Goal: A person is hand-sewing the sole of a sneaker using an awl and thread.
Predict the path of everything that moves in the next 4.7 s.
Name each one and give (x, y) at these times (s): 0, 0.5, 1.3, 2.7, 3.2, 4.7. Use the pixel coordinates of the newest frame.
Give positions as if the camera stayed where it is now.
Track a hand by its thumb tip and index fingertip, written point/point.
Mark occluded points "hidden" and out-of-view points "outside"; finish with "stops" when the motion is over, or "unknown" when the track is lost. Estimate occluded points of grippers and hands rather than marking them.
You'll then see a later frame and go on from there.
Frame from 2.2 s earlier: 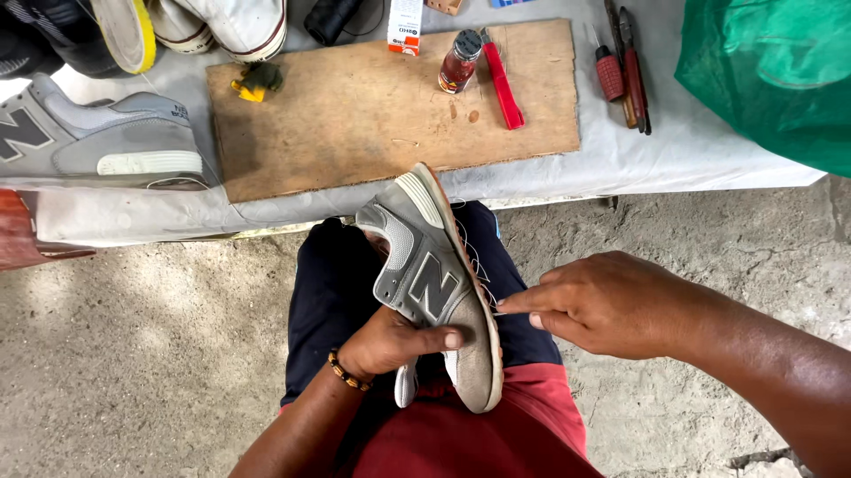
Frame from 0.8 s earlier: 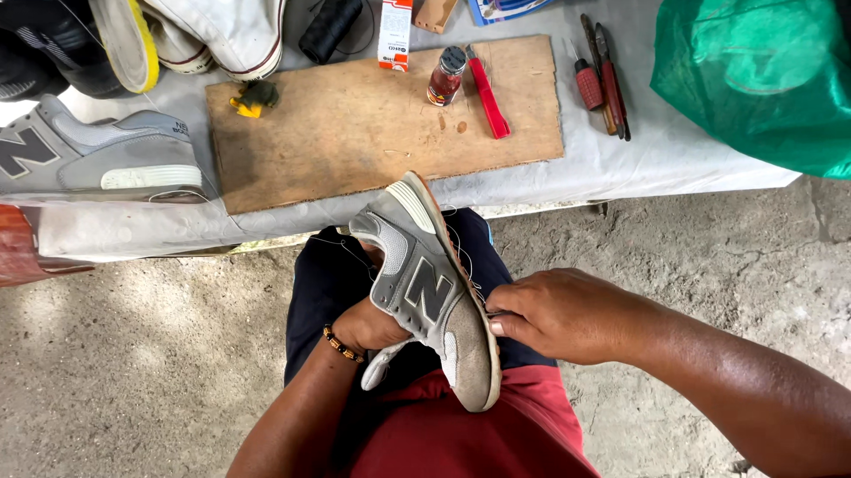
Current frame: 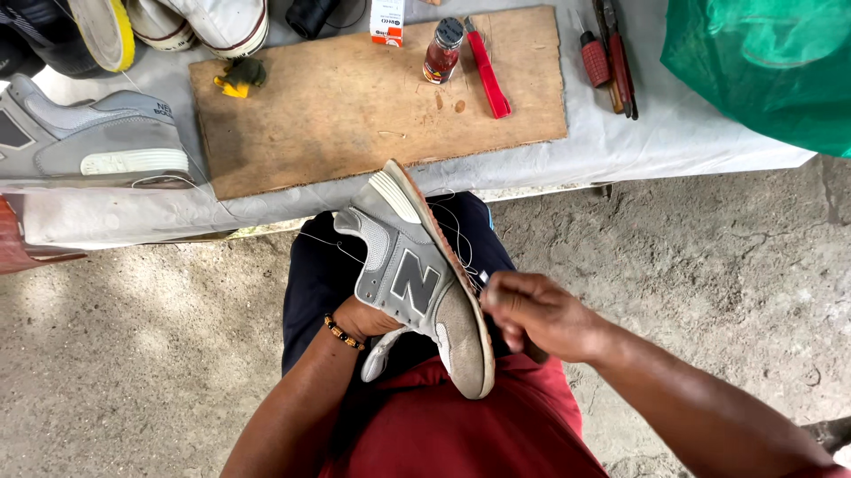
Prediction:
sewing awl with dark handle: (505, 305) (506, 297) (507, 288) (571, 290) (538, 281) (626, 193)
white sewing thread: (468, 263) (471, 267) (472, 285) (503, 278) (489, 256) (511, 251)
left hand: (376, 259)/(381, 259) (369, 253)/(369, 257) (405, 294)/(399, 267) (405, 266)/(410, 267) (491, 249)/(490, 251) (326, 220)/(325, 215)
right hand: (489, 290)/(497, 316) (465, 333)/(491, 318) (510, 287)/(493, 285) (564, 275)/(534, 281) (512, 298)/(503, 287) (579, 178)/(590, 178)

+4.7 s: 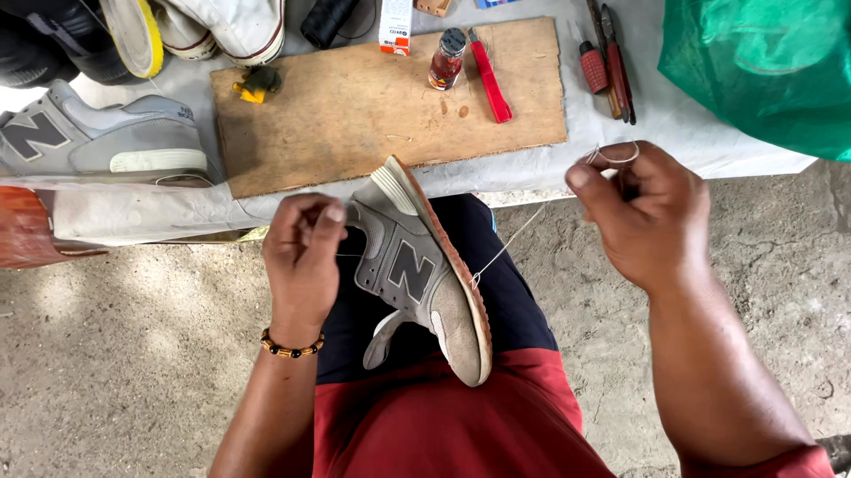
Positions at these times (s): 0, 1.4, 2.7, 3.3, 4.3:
grey New Balance sneaker: (419, 271) (421, 273) (421, 272) (420, 271) (404, 300)
sewing awl with dark handle: (622, 183) (499, 298) (497, 299) (517, 259) (510, 331)
white sewing thread: (513, 239) (498, 293) (488, 290) (488, 248) (479, 288)
left hand: (339, 210)/(337, 206) (379, 263)/(395, 254) (360, 236)/(346, 258) (324, 233)/(346, 242) (436, 346)/(434, 314)
right hand: (578, 170)/(588, 170) (460, 317)/(494, 298) (463, 321)/(492, 309) (496, 235)/(491, 223) (515, 349)/(480, 318)

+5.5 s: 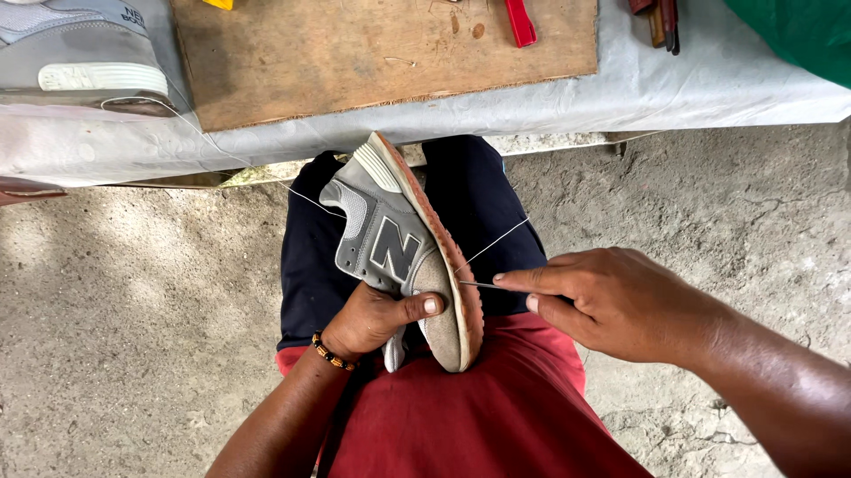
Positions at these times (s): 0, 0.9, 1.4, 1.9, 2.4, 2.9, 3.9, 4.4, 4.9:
grey New Balance sneaker: (404, 251) (410, 251) (412, 252) (417, 253) (418, 251) (424, 252) (422, 250) (422, 248) (423, 243)
sewing awl with dark handle: (521, 289) (491, 285) (482, 288) (510, 266) (511, 264) (505, 265) (485, 268) (507, 255) (528, 242)
white sewing thread: (496, 242) (496, 242) (496, 242) (496, 242) (496, 242) (499, 239) (510, 227) (515, 222) (504, 231)
left hand: (436, 303)/(438, 269) (454, 294)/(458, 289) (450, 298)/(454, 294) (428, 312)/(438, 268) (409, 251)/(410, 243) (343, 238)/(352, 236) (368, 225)/(373, 234) (378, 218)/(383, 228) (374, 267)/(374, 274)
right hand: (540, 302)/(494, 281) (511, 287)/(476, 287) (500, 290)/(465, 287) (527, 270)/(496, 267) (522, 265)/(497, 264) (524, 263)/(492, 266) (495, 268)/(507, 276) (487, 271)/(498, 278) (486, 271)/(551, 252)

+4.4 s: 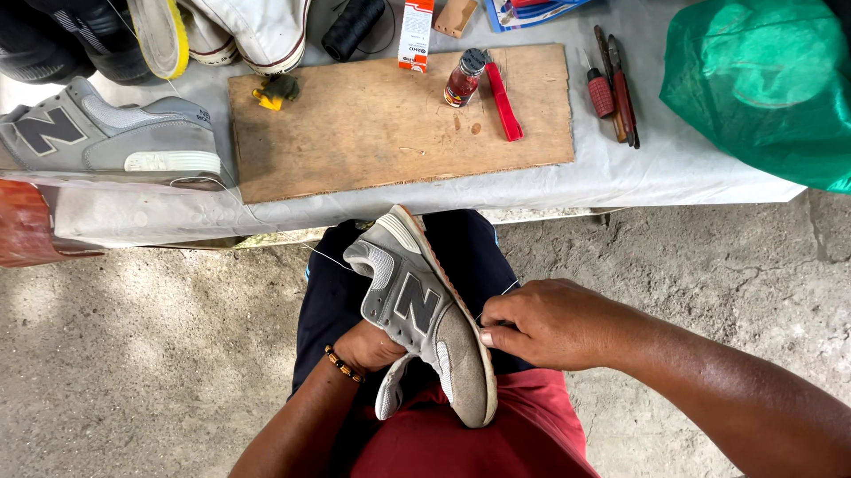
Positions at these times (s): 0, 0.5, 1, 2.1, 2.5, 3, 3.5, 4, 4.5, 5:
sewing awl with dark handle: (502, 318) (521, 307) (552, 296) (500, 328) (504, 312) (522, 316) (640, 202) (548, 200) (483, 306) (550, 201)
white sewing thread: (508, 288) (498, 297) (502, 293) (488, 306) (489, 309) (490, 310) (509, 262) (479, 263) (468, 306) (499, 273)
left hand: (385, 282)/(389, 292) (377, 328)/(377, 336) (387, 319)/(382, 328) (365, 306)/(361, 286) (371, 303)/(366, 286) (368, 321)/(365, 309) (375, 315)/(372, 305) (373, 284)/(372, 276) (364, 321)/(365, 315) (362, 316)/(364, 312)
right hand: (484, 332)/(495, 339) (483, 332)/(542, 316) (542, 255)/(542, 289) (483, 336)/(486, 336) (510, 318)/(497, 311) (514, 312)/(494, 320) (654, 178)/(612, 169) (535, 176)/(512, 183) (485, 304)/(464, 295) (552, 205)/(559, 203)

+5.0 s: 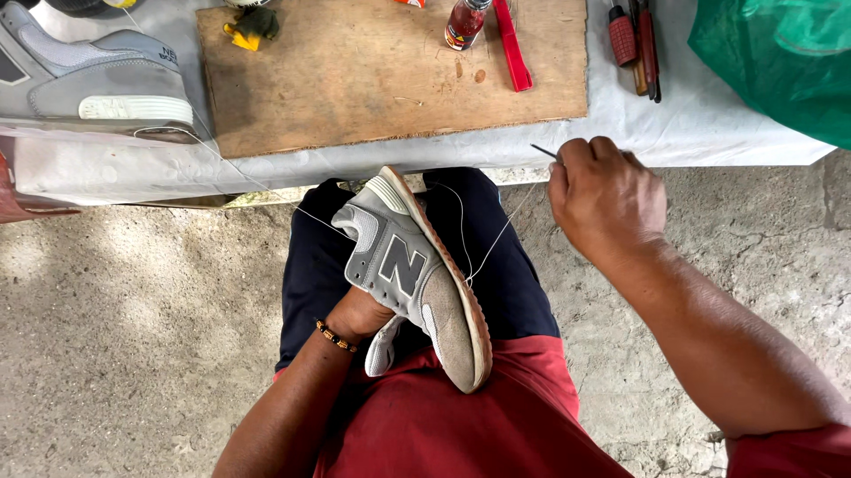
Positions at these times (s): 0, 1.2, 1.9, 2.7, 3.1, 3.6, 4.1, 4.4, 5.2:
sewing awl with dark handle: (558, 158) (546, 316) (495, 289) (493, 287) (508, 234) (514, 305) (522, 322) (522, 321) (490, 313)
white sewing thread: (500, 236) (481, 288) (477, 289) (476, 289) (476, 263) (498, 276) stops
left hand: (356, 279)/(358, 275) (367, 241)/(370, 242) (382, 248)/(388, 258) (369, 281)/(364, 284) (433, 347)/(447, 315) (439, 325)/(444, 297) (438, 332)/(443, 299) (440, 332)/(444, 299) (460, 330)/(467, 309)
right hand: (560, 163)/(569, 161) (544, 273)/(535, 303) (451, 321)/(476, 287) (457, 319)/(483, 293) (493, 223)/(496, 200) (514, 314)/(480, 278) (535, 335)/(493, 309) (534, 333)/(493, 310) (516, 313)/(469, 313)

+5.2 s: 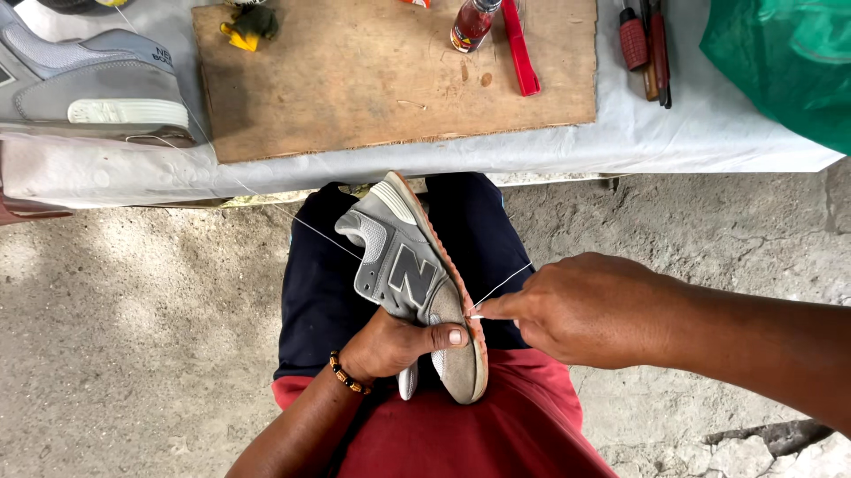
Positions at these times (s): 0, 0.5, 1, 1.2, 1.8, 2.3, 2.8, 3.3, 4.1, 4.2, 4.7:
sewing awl with dark handle: (497, 317) (510, 308) (516, 299) (517, 298) (514, 295) (493, 294) (513, 287) (532, 281) (524, 300) (522, 298) (521, 291)
white sewing thread: (501, 284) (501, 284) (505, 276) (506, 276) (504, 276) (333, 225) (519, 259) (512, 268) (505, 281) (500, 280) (504, 274)
left hand: (467, 335)/(473, 313) (436, 346)/(438, 307) (370, 291)/(371, 267) (414, 290)/(413, 271) (398, 292)/(398, 293) (375, 246)/(390, 247) (382, 242)/(395, 246) (381, 296)/(388, 299) (395, 284)/(391, 288) (392, 285)/(386, 290) (392, 287)/(381, 292)
right hand: (524, 318)/(474, 317) (523, 313)/(496, 307) (525, 302)/(505, 297) (524, 302)/(505, 298) (527, 297)/(503, 293) (503, 295)/(505, 300) (504, 306)/(507, 318) (497, 300)/(559, 297) (486, 339)/(505, 316) (486, 334)/(506, 312) (525, 296)/(507, 289)

